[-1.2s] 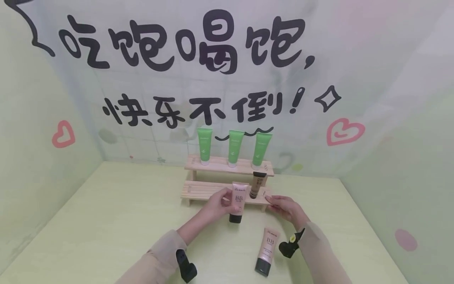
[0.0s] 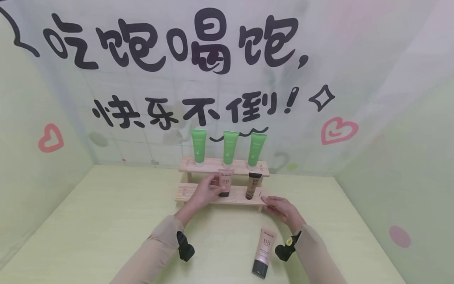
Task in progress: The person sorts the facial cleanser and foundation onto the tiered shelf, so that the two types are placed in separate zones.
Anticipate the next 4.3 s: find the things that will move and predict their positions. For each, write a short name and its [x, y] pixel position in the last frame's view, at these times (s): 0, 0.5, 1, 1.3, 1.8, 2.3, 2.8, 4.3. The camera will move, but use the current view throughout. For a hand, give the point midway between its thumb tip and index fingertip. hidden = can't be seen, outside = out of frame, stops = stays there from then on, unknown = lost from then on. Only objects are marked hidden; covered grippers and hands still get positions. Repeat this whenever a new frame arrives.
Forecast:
pink BB cream tube with black cap: [264, 252] [264, 252] [264, 252] [264, 252] [264, 252] [264, 252] [266, 252] [207, 203]
left hand: [225, 183] [220, 185] [247, 226] [257, 240] [263, 247] [265, 254] [266, 263] [208, 205]

